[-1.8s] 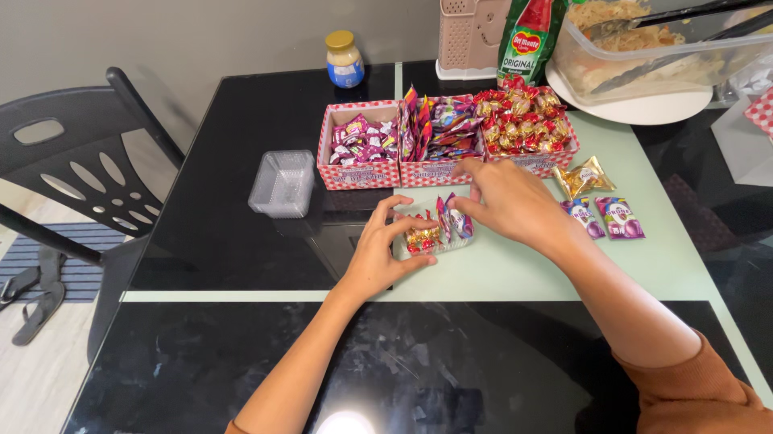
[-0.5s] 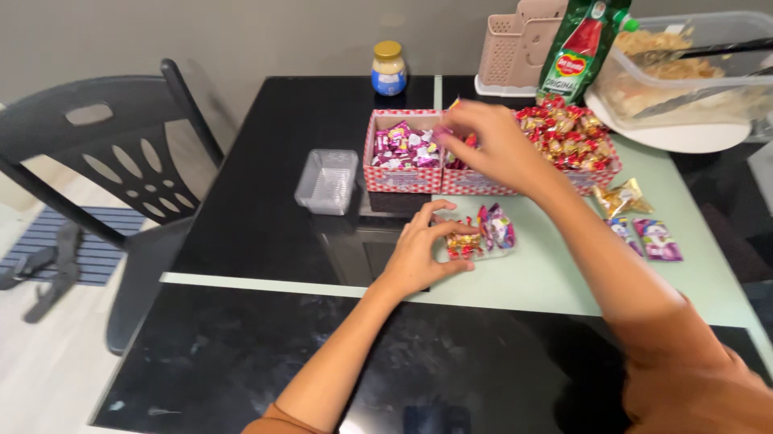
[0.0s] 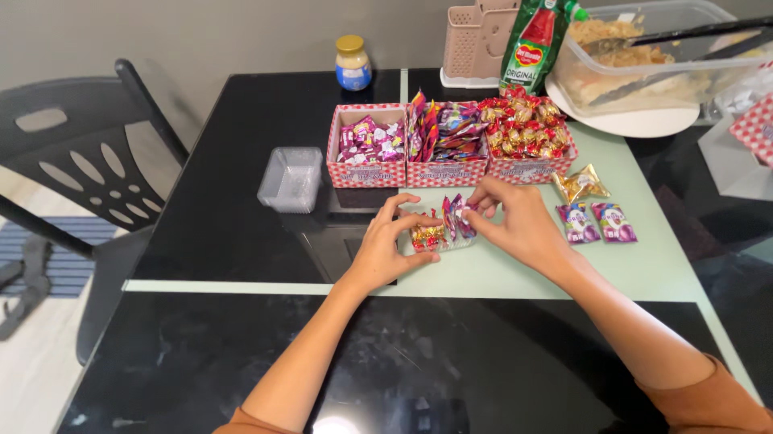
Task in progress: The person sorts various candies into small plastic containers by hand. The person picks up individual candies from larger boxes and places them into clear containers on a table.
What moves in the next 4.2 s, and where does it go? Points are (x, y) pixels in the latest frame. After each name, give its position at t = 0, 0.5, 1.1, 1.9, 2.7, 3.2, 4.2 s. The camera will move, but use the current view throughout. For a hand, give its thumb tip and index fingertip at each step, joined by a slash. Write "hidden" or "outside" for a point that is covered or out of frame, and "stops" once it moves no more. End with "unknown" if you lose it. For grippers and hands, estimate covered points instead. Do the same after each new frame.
clear plastic container filled with assorted candies: (442, 231) (442, 231) (438, 236) (439, 226) (422, 234) (366, 214) (339, 200)
small purple wrapped candy: (465, 215) (468, 220) (465, 225) (462, 216) (442, 223) (381, 204) (358, 193)
stack of clear plastic containers: (291, 178) (291, 178) (291, 178) (291, 178) (291, 178) (291, 178) (283, 165)
left hand: (437, 264)/(438, 225) (438, 264)/(440, 224) (423, 262)/(408, 189) (433, 261)/(399, 182) (417, 266)/(400, 198) (361, 246)/(337, 191) (323, 222)/(308, 217)
right hand: (467, 214)/(476, 204) (471, 209)/(478, 208) (478, 204)/(468, 199) (466, 211)/(462, 197) (468, 212)/(462, 196) (461, 219)/(459, 201) (459, 223)/(458, 204)

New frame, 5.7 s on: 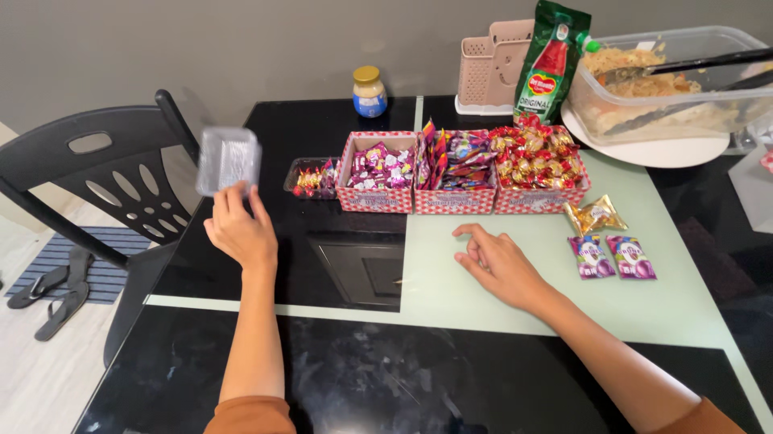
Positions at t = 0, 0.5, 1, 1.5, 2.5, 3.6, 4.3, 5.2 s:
stack of clear plastic containers: (228, 162) (449, 243) (443, 247) (649, 161) (659, 194) stops
single clear plastic container: hidden hidden hidden (445, 254) (461, 256) (446, 254) (457, 251) (455, 249)
gold and red wrapped candy: hidden hidden hidden hidden (549, 171) (434, 257) stops
gold and red wrapped candy: hidden hidden hidden hidden hidden hidden (536, 162) (443, 237)
left hand: (255, 190)/(247, 187) (430, 284)/(430, 270) (427, 283)/(419, 274) (434, 288)/(424, 275) (455, 289)/(429, 233) (455, 284)/(433, 237) (452, 282)/(432, 251) (451, 282)/(432, 243)
right hand: (458, 258)/(458, 238) (447, 280)/(475, 200) (446, 285)/(465, 204) (614, 179)/(679, 173) (530, 171)/(533, 160) (435, 255)/(436, 248) (531, 170)/(527, 157) (446, 245)/(449, 234)

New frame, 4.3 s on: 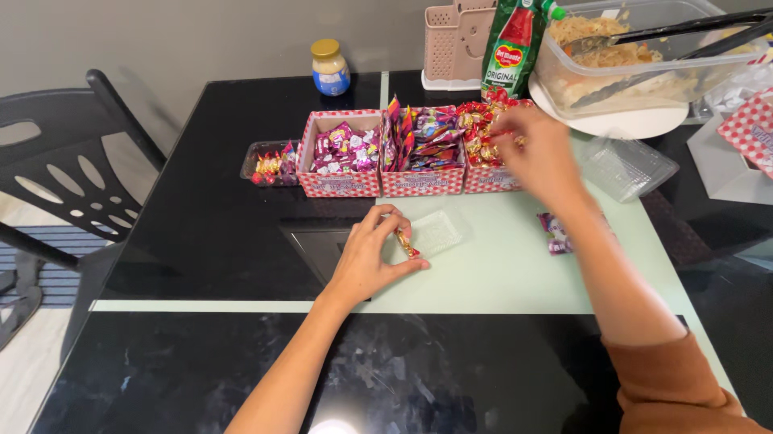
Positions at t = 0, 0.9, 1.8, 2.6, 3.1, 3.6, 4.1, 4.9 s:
gold and red wrapped candy: (505, 137) (414, 222) (410, 238) stops
gold and red wrapped candy: hidden hidden hidden hidden hidden (494, 142) (423, 216) (429, 216)
right hand: (500, 146)/(497, 133) (419, 230)/(421, 218) (426, 219)/(416, 213) (505, 120)/(506, 106) (491, 137)/(492, 124) (487, 153)/(492, 137) (438, 222)/(418, 213) (434, 218)/(431, 208)

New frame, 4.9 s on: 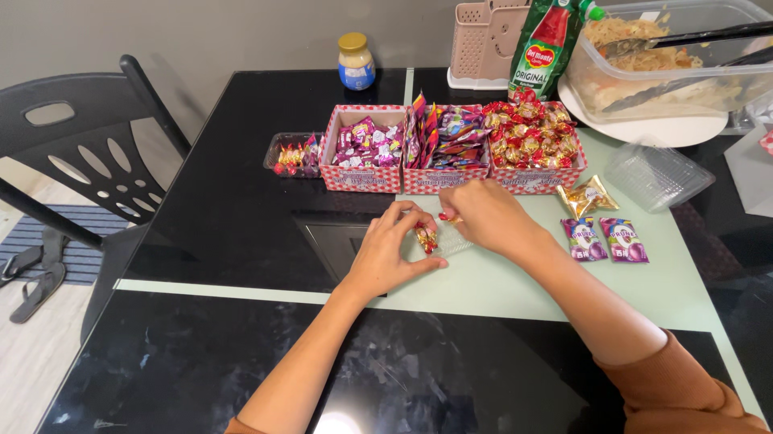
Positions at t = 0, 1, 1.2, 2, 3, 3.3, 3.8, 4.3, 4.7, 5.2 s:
gold and red wrapped candy: (451, 217) (440, 233) (438, 230) (439, 234) stops
gold and red wrapped candy: hidden hidden hidden hidden hidden hidden hidden (503, 130) (466, 161) (451, 214)
right hand: (454, 220)/(452, 209) (442, 232)/(442, 221) (442, 238)/(442, 221) (441, 232)/(437, 219) (527, 138)/(524, 124) (515, 152)/(516, 141) (487, 150)/(487, 122) (501, 133)/(501, 121) (462, 165)/(459, 153) (456, 214)/(450, 214)

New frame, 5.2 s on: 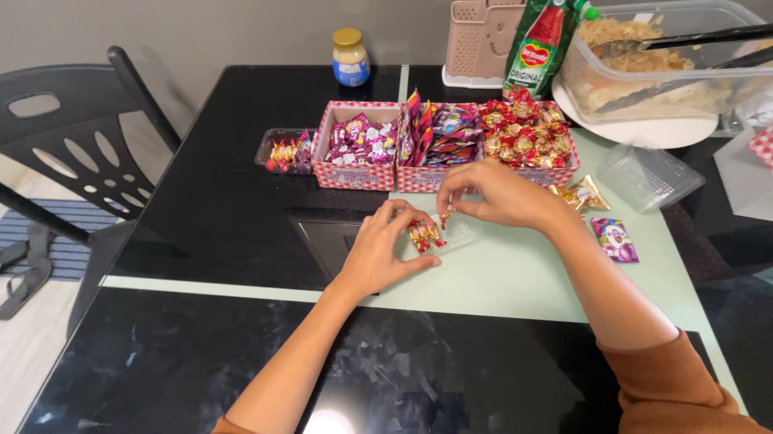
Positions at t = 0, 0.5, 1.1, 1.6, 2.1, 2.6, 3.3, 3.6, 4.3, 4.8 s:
gold and red wrapped candy: (446, 211) (443, 232) stops
purple and orange candy packet: hidden hidden hidden hidden hidden hidden (440, 178) (452, 209) (449, 221) (448, 227)
left hand: (437, 266)/(427, 224) (439, 265)/(426, 222) (438, 267)/(432, 225) (439, 266)/(434, 225) (440, 266)/(433, 225) (441, 266)/(433, 223) (440, 267)/(432, 225) (442, 266)/(434, 223) (441, 266)/(440, 207) (443, 263)/(444, 211)
right hand: (451, 211)/(445, 211) (451, 228)/(441, 224) (446, 215)/(429, 198) (463, 161)/(458, 147) (464, 165)/(455, 159) (461, 166)/(455, 154) (459, 179)/(452, 169) (466, 210)/(464, 201) (449, 197)/(440, 185) (456, 179)/(452, 174)

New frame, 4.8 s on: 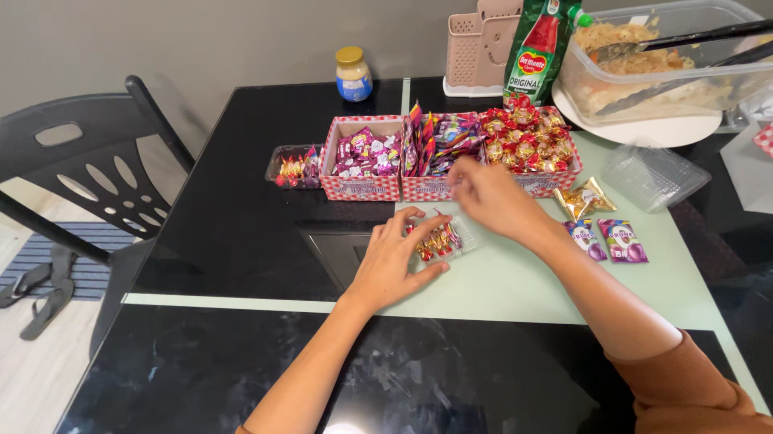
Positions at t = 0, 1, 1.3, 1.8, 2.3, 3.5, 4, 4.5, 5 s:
purple and orange candy packet: hidden hidden hidden hidden hidden (467, 167) (471, 156) (470, 205) (458, 229)
right hand: (459, 188)/(454, 184) (477, 175)/(473, 170) (479, 182)/(473, 178) (468, 176)/(466, 167) (470, 177)/(468, 172) (470, 176)/(472, 170) (485, 141)/(487, 139) (465, 179)/(458, 173) (444, 212)/(444, 187)

